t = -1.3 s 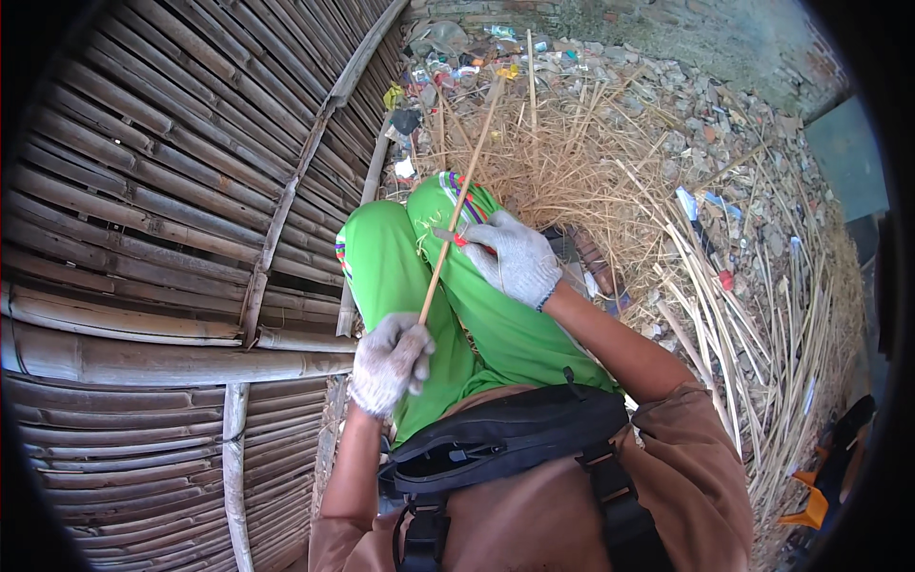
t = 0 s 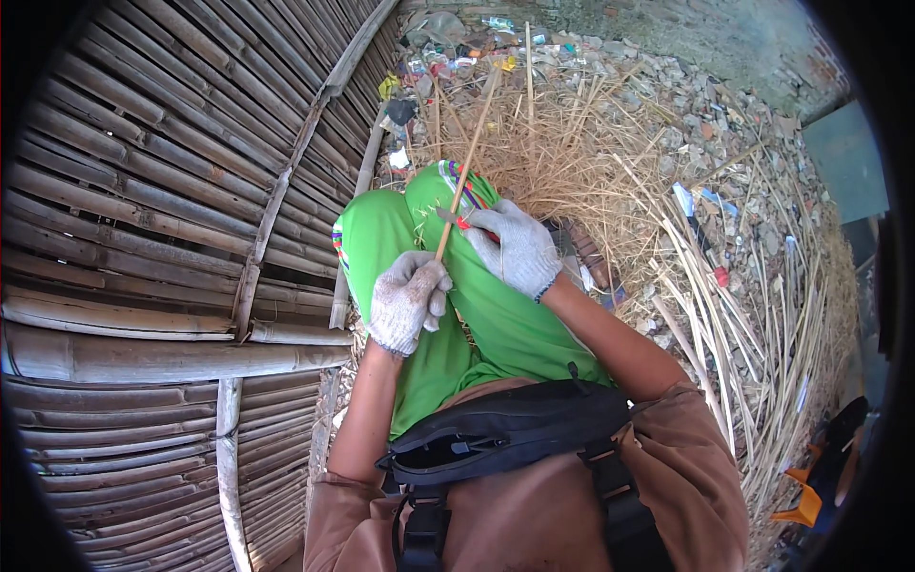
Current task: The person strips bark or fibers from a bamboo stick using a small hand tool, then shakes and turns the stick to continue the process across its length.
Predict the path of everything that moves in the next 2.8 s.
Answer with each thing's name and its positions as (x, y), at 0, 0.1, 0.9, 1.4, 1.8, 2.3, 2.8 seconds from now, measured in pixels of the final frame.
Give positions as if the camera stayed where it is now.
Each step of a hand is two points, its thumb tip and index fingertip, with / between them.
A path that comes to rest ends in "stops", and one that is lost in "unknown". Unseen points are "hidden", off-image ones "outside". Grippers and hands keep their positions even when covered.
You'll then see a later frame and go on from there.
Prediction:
thin bamboo stick: (466, 172) (464, 172) (437, 244) (454, 171) (459, 181) (454, 202) (430, 259)
small red-handled knife: (462, 223) (459, 230) (461, 226) (472, 204) (460, 215) stops
left hand: (434, 269)/(439, 271) (428, 277)/(434, 280) (383, 402)/(390, 392) (419, 281)/(426, 283) (430, 289)/(434, 288) (409, 329)/(418, 327) (360, 425)/(370, 420)
right hand: (471, 236)/(471, 223) (468, 237)/(469, 228) (467, 238)/(472, 220) (471, 217)/(486, 211) (464, 223)/(479, 219) stops

